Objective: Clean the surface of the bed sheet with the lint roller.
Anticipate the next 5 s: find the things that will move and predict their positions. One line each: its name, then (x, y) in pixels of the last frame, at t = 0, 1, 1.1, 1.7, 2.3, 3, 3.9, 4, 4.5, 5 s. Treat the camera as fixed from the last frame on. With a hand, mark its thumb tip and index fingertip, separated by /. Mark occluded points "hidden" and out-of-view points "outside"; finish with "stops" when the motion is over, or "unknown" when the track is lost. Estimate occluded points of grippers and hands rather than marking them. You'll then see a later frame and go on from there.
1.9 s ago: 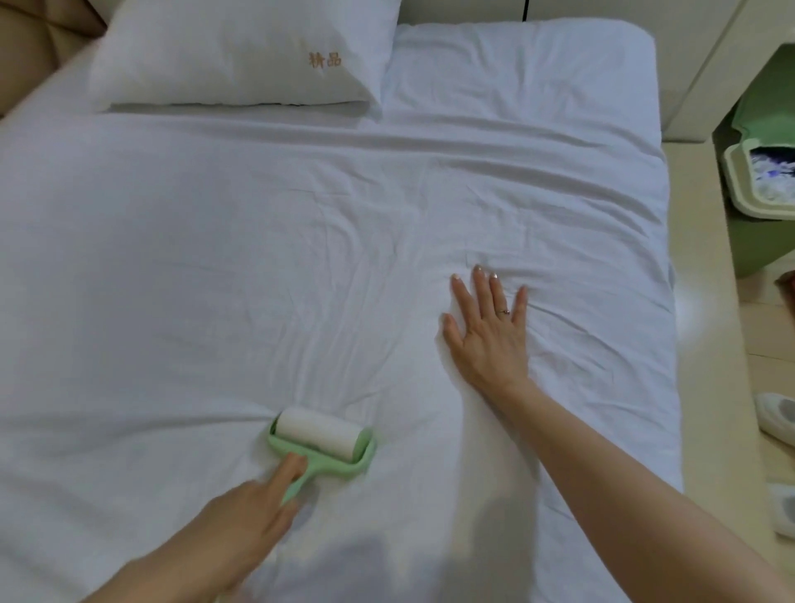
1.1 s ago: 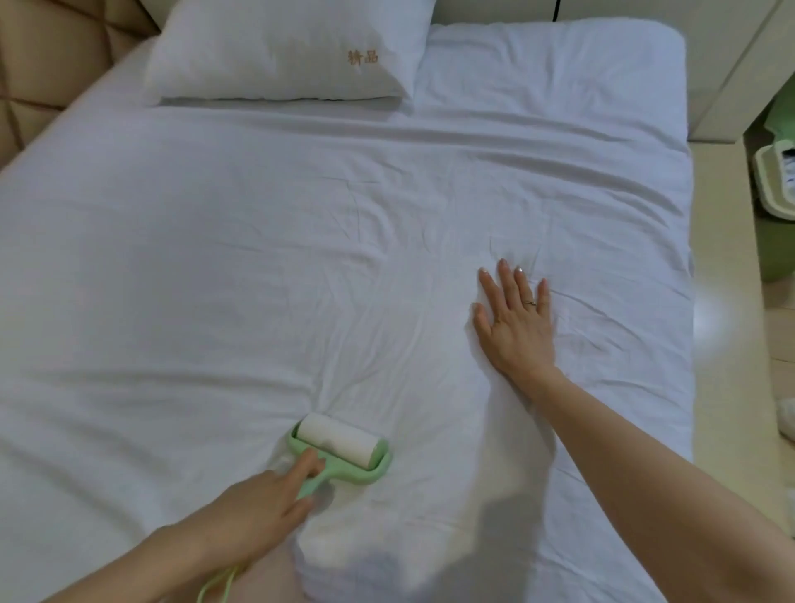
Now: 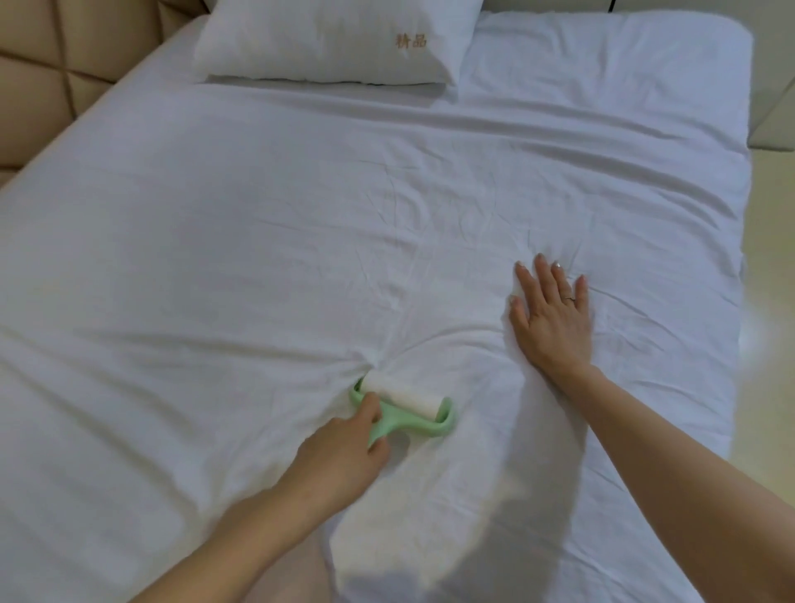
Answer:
green lint roller: (400, 409) (294, 393) (275, 442) (408, 360) (424, 340) (426, 353) (491, 544) outside (535, 486) (589, 414)
left hand: (390, 428)/(385, 401) (275, 420)/(270, 409) (251, 474)/(251, 460) (393, 389)/(390, 373) (417, 356)/(412, 342) (423, 367)/(413, 344) (476, 593)/(483, 567) outside/(466, 596) (524, 527)/(530, 485) (574, 452)/(578, 409)
right hand: (520, 298)/(526, 265) (437, 377)/(436, 339) (459, 380)/(463, 340) (563, 372)/(581, 336) (568, 374)/(580, 338) (604, 375)/(610, 335) (632, 370)/(644, 332) (633, 370)/(645, 332) (640, 373)/(646, 334) (691, 405)/(712, 377)

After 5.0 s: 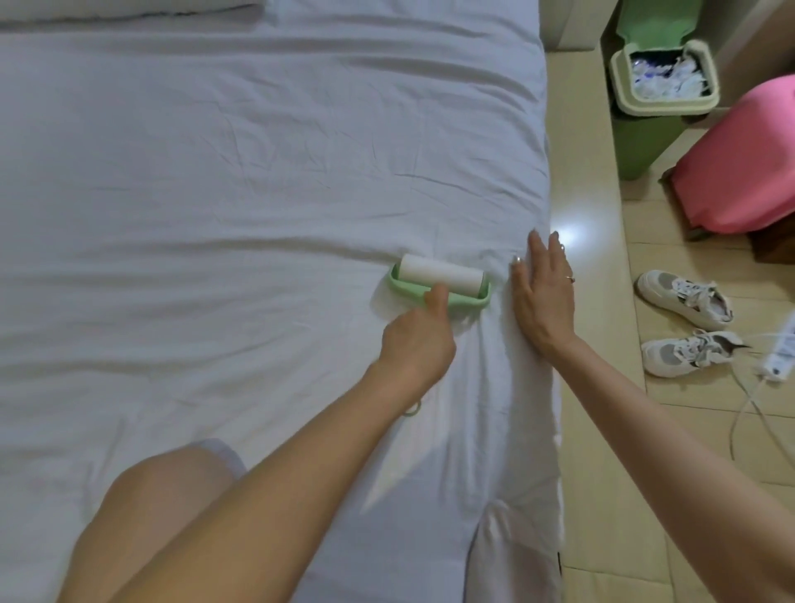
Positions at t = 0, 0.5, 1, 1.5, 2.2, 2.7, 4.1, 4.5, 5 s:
green lint roller: (440, 285) (483, 324) (492, 400) (450, 257) (456, 304) (506, 465) (442, 454) (297, 419) (375, 440)
left hand: (432, 319)/(433, 286) (423, 350)/(428, 341) (406, 369)/(377, 275) (391, 385)/(376, 278) (393, 384)/(375, 280) (387, 402)/(376, 295) (288, 374)/(281, 284) (250, 381)/(255, 290) (250, 365)/(211, 304)
right hand: (520, 260)/(534, 235) (457, 347)/(455, 352) (487, 442)/(488, 404) (461, 289)/(451, 266) (466, 338)/(456, 302) (508, 540)/(494, 477) (491, 497)/(459, 469) (351, 452)/(313, 428) (432, 496)/(386, 453)

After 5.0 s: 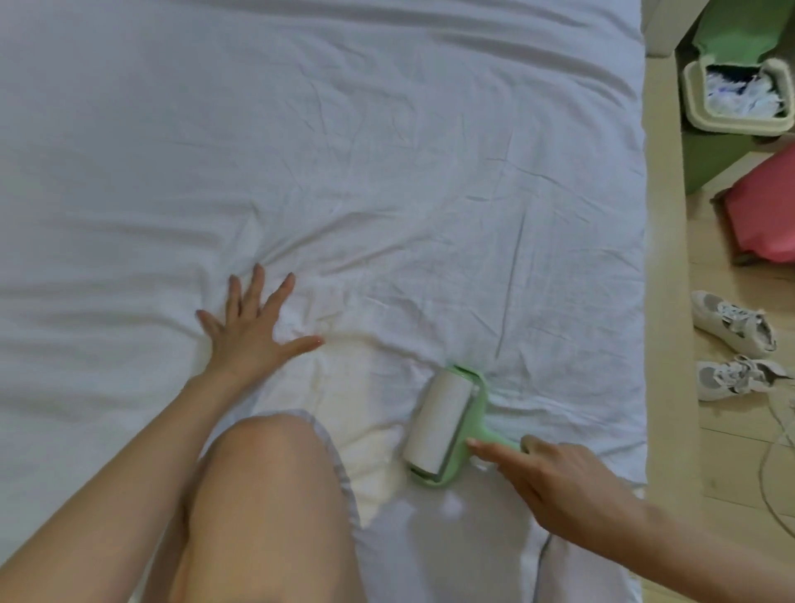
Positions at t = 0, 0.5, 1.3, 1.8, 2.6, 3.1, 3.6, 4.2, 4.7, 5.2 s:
green lint roller: (453, 428) (399, 398) (175, 286) (305, 324) (158, 239) (278, 291) (392, 348) (533, 433) (452, 327) (475, 347)
left hand: (321, 339)/(286, 272) (276, 366)/(249, 282) (194, 381)/(115, 310) (195, 380)/(113, 309) (195, 377)/(110, 310) (192, 376)/(105, 306) (246, 331)/(199, 277) (352, 394)/(316, 296) stops
right hand: (513, 491)/(468, 442) (451, 448)/(414, 411) (207, 297)/(185, 281) (338, 337)/(314, 323) (193, 226)/(184, 234) (307, 289)/(289, 287) (422, 359)/(389, 341) (565, 443)/(532, 417) (481, 344)/(461, 315) (505, 375)/(481, 339)

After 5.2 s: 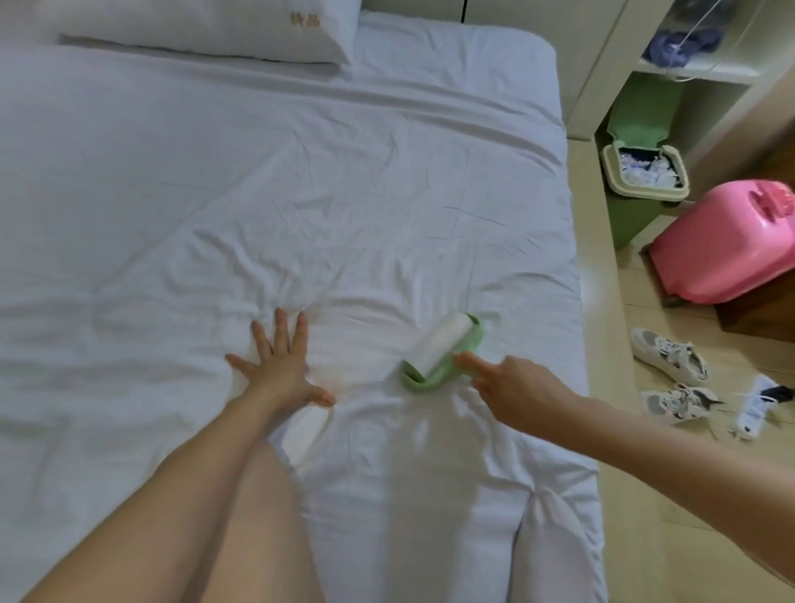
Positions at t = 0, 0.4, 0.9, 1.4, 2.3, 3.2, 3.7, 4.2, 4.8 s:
green lint roller: (445, 353) (577, 426) (503, 296) (589, 468) (517, 312) (518, 165) (552, 288) (508, 154) (514, 195)
left hand: (336, 405)/(299, 315) (342, 402)/(303, 317) (339, 402)/(302, 317) (339, 400)/(301, 316) (383, 377)/(351, 315) (439, 219)/(432, 201) (434, 218)/(424, 198) (421, 182)/(413, 165) (419, 132)/(414, 114)
right hand: (471, 376)/(450, 347) (611, 452)/(587, 429) (531, 315)/(511, 299) (619, 509)/(591, 466) (529, 343)/(524, 307) (526, 178)/(520, 170) (554, 314)/(547, 280) (516, 167)/(514, 151) (510, 210)/(511, 188)

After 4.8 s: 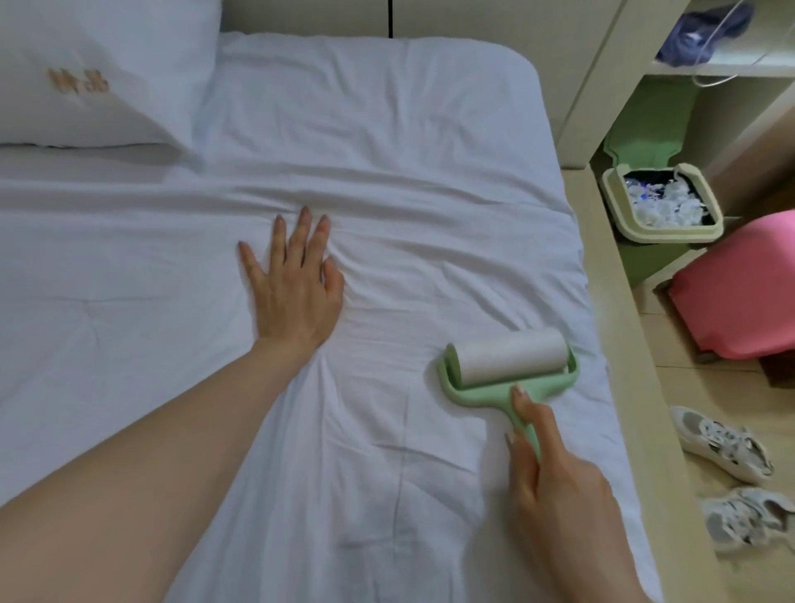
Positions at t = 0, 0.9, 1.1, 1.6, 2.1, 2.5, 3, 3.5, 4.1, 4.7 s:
green lint roller: (509, 374) (466, 262) (413, 345) (375, 384) (377, 376) stops
white bed sheet: (335, 348) (335, 348) (335, 348) (335, 348) (335, 348) (335, 348) (335, 348) (369, 304) (380, 281) (377, 293)
left hand: (326, 259)/(317, 219) (307, 276)/(304, 242) (306, 268)/(305, 246) (308, 269)/(308, 247) (335, 247)/(346, 220) (355, 91)/(353, 68) (376, 124)/(389, 108) (318, 64)/(298, 47) (282, 8)/(282, 11) (388, 69)/(395, 57)
right hand: (509, 434)/(504, 379) (448, 265)/(445, 225) (433, 277)/(422, 245) (404, 274)/(399, 271) (407, 183)/(379, 164) (361, 137)/(345, 123) (457, 55)/(470, 46) (458, 66)/(481, 49) (510, 18)/(505, 16) (447, 56)/(451, 48)

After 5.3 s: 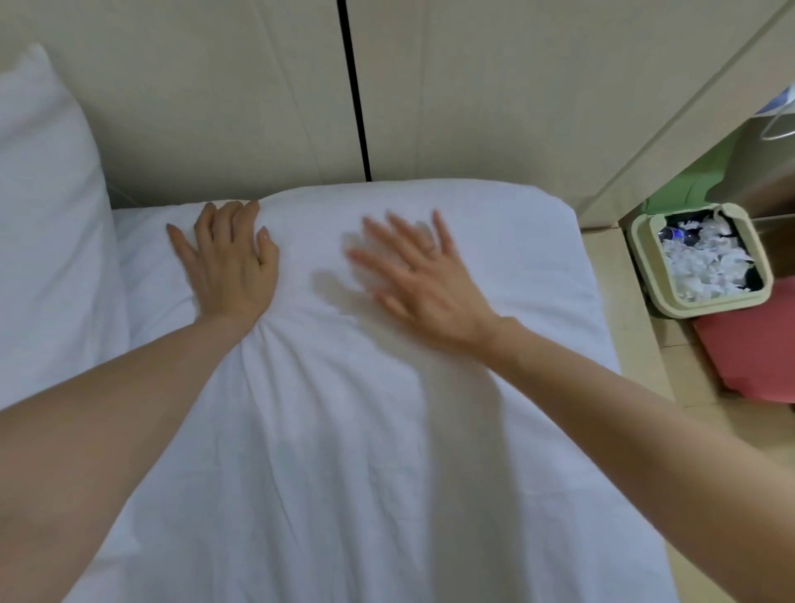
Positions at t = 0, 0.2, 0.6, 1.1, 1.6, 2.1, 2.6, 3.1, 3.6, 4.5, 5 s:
green lint roller: outside outside outside outside outside outside outside outside (625, 530) (604, 525) (580, 490)
left hand: (257, 236)/(248, 213) (253, 237)/(247, 210) (251, 235)/(247, 206) (265, 256)/(237, 215) (329, 425)/(307, 371) (394, 586)/(382, 520) (394, 598)/(379, 531) (392, 596)/(378, 532) (392, 592)/(391, 533) (448, 445)/(456, 397) (415, 341)/(423, 296)
right hand: (373, 293)/(355, 252) (467, 225)/(471, 190) (275, 447)/(254, 397) (592, 384)/(622, 349) outside outside outside outside outside outside outside/(607, 586)

